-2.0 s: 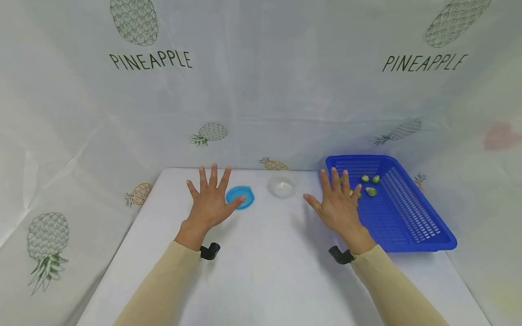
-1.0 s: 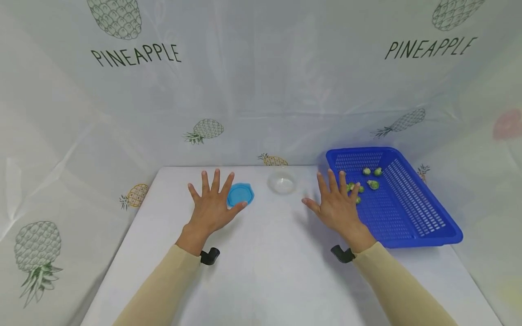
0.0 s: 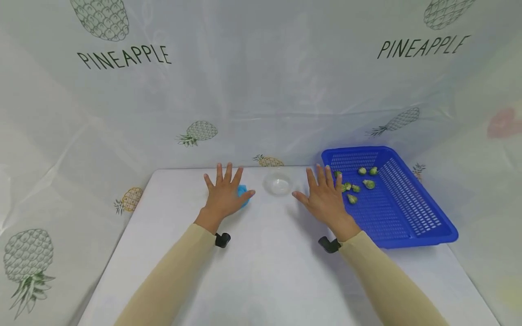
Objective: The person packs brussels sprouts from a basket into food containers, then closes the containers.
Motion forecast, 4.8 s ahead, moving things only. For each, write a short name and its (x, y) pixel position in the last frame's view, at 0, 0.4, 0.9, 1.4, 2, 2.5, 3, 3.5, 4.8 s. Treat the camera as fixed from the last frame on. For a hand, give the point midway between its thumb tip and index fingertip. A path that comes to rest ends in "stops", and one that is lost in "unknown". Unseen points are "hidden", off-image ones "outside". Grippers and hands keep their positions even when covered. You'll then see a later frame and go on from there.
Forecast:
clear plastic food container: (278, 184) (278, 184) (277, 188) (269, 206) (266, 226) stops
left hand: (248, 180) (269, 178) (268, 185) (260, 208) (255, 234) (250, 226) stops
right hand: (304, 181) (294, 181) (288, 187) (280, 206) (280, 230) (278, 233) unknown

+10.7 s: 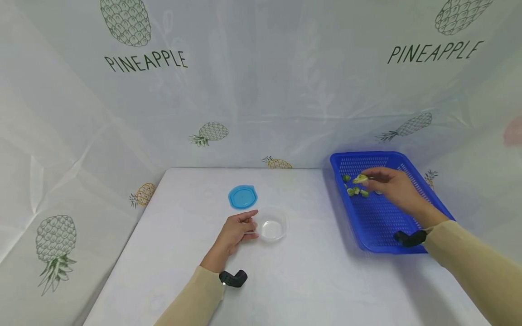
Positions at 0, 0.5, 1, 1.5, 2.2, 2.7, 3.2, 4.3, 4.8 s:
green brussels sprout: (360, 178) (353, 181) (337, 186) (315, 193) (294, 202) (283, 207) (277, 209) (271, 213) (270, 215)
right hand: (368, 180) (360, 182) (343, 187) (321, 194) (298, 205) (288, 211) (281, 211) (273, 215) (271, 217)

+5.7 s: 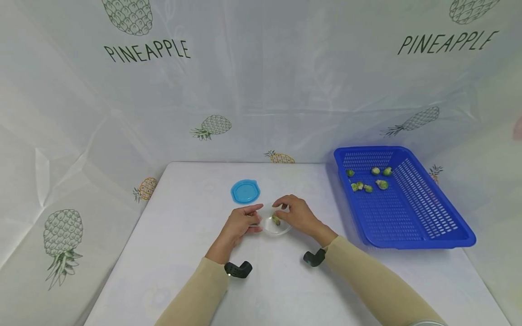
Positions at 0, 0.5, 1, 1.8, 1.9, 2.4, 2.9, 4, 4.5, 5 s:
right hand: (275, 213) (276, 210) (278, 206) (290, 193) (292, 191) (309, 178) (353, 153) (380, 162) (383, 174) (387, 179)

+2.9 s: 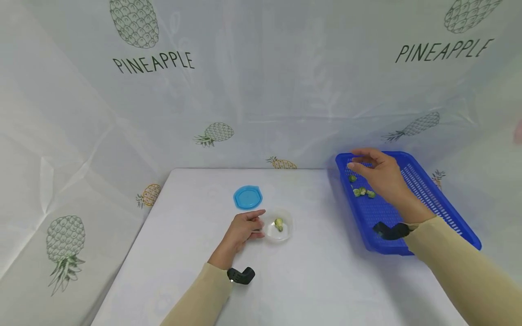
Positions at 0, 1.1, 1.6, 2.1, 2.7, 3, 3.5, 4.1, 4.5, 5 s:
green brussels sprout: (384, 189) (384, 189) (384, 189) (384, 189) (383, 186) (381, 183) (384, 179) (383, 175) (378, 173) (373, 170)
right hand: (354, 158) (382, 167) (385, 178) (389, 184) (387, 186) (385, 183) (387, 179) (388, 174) (384, 173) (380, 170)

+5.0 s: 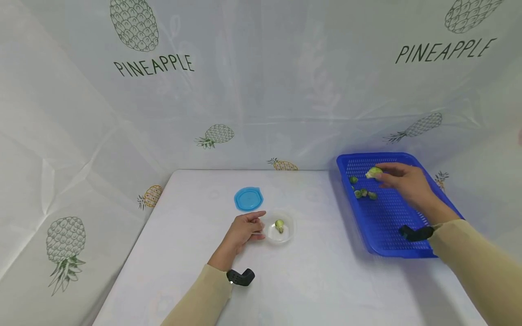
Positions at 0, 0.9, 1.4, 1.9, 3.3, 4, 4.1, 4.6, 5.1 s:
green brussels sprout: (374, 172) (349, 181) (328, 190) (302, 200) (273, 218) (273, 221) (273, 221) (270, 231) (270, 231)
right hand: (382, 171) (357, 179) (333, 189) (308, 201) (276, 220) (273, 223) (274, 223) (274, 222) (275, 218)

